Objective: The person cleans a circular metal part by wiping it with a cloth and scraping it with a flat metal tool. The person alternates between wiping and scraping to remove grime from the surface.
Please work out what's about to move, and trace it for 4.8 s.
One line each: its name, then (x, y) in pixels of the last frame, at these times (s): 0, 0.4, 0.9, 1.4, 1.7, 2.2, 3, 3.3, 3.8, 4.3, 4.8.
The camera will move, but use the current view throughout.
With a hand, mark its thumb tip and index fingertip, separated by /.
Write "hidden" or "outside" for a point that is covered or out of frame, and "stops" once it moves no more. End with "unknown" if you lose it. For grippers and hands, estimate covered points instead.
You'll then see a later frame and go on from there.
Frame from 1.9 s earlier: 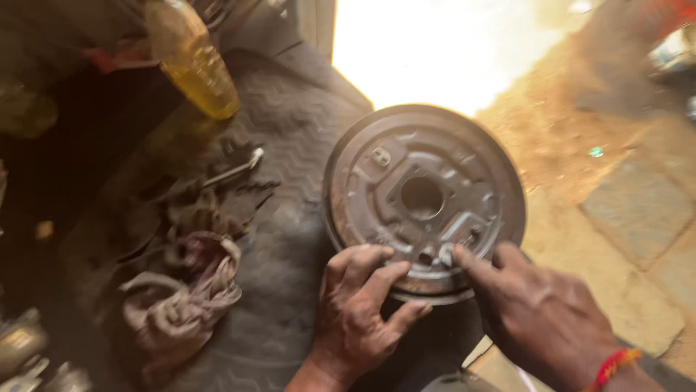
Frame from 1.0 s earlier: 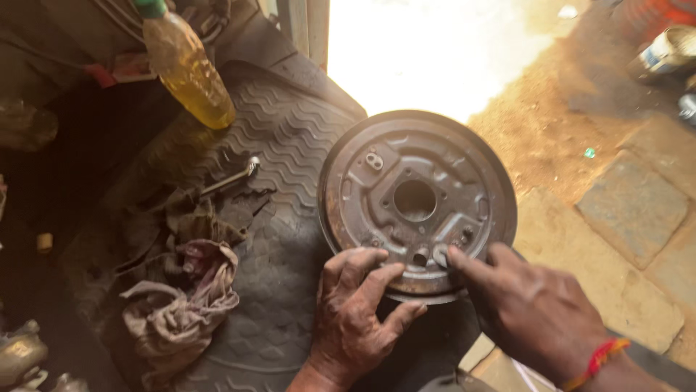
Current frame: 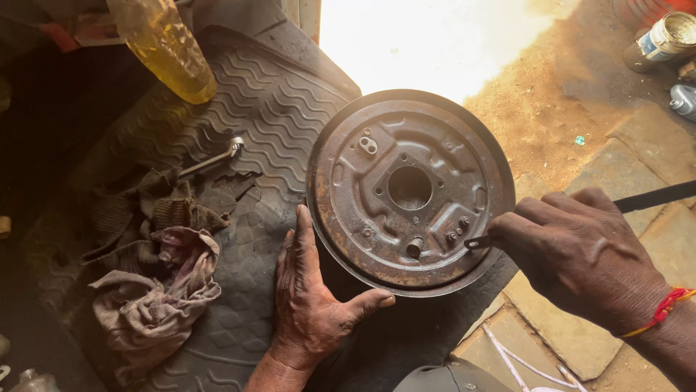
long flat dark metal blade: (596, 212) (548, 220) (563, 248) (554, 265) (554, 267) (556, 263) (550, 271) (551, 274) (550, 260) (544, 256) (550, 236)
right hand: (503, 241)/(489, 234) (461, 259)/(452, 253) (456, 259)/(454, 248) (454, 263)/(451, 254) (454, 265)/(453, 261) (449, 273)/(446, 260) (458, 273)/(445, 255) (461, 279)/(445, 258) (452, 277)/(444, 263) (448, 267)/(439, 255) (457, 274)/(441, 256)

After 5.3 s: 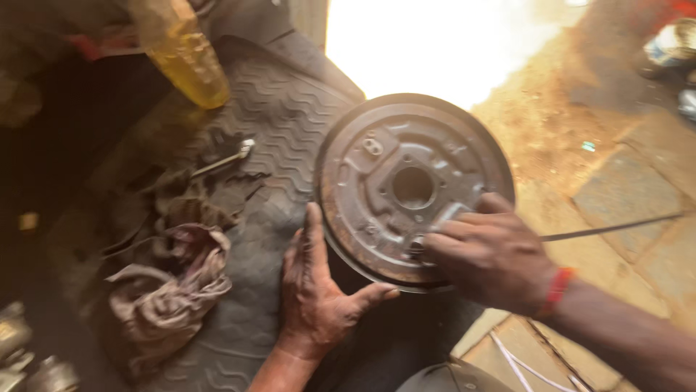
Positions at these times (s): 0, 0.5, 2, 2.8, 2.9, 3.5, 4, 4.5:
long flat dark metal blade: (549, 237) (614, 295) (576, 260) (578, 267) (573, 270) (580, 283) (594, 271) (560, 263)
left hand: (394, 293)/(304, 205) (342, 229)/(287, 172) (324, 177)/(306, 156) (313, 147)/(299, 138) (308, 128)/(294, 122) (305, 128)/(295, 113) (301, 133)/(308, 106) (304, 131)/(309, 104)
right hand: (444, 259)/(437, 249) (505, 269)/(507, 249) (453, 255)/(448, 240) (446, 240)/(446, 233) (445, 241)/(445, 234) (456, 253)/(456, 239) (460, 257)/(463, 242) (444, 263)/(436, 246)

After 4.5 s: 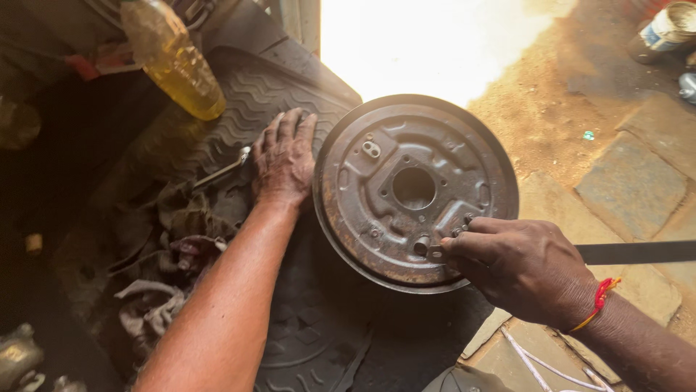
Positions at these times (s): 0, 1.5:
long flat dark metal blade: (569, 255) (592, 289)
right hand: (454, 262)/(445, 245) (501, 246)/(505, 219)

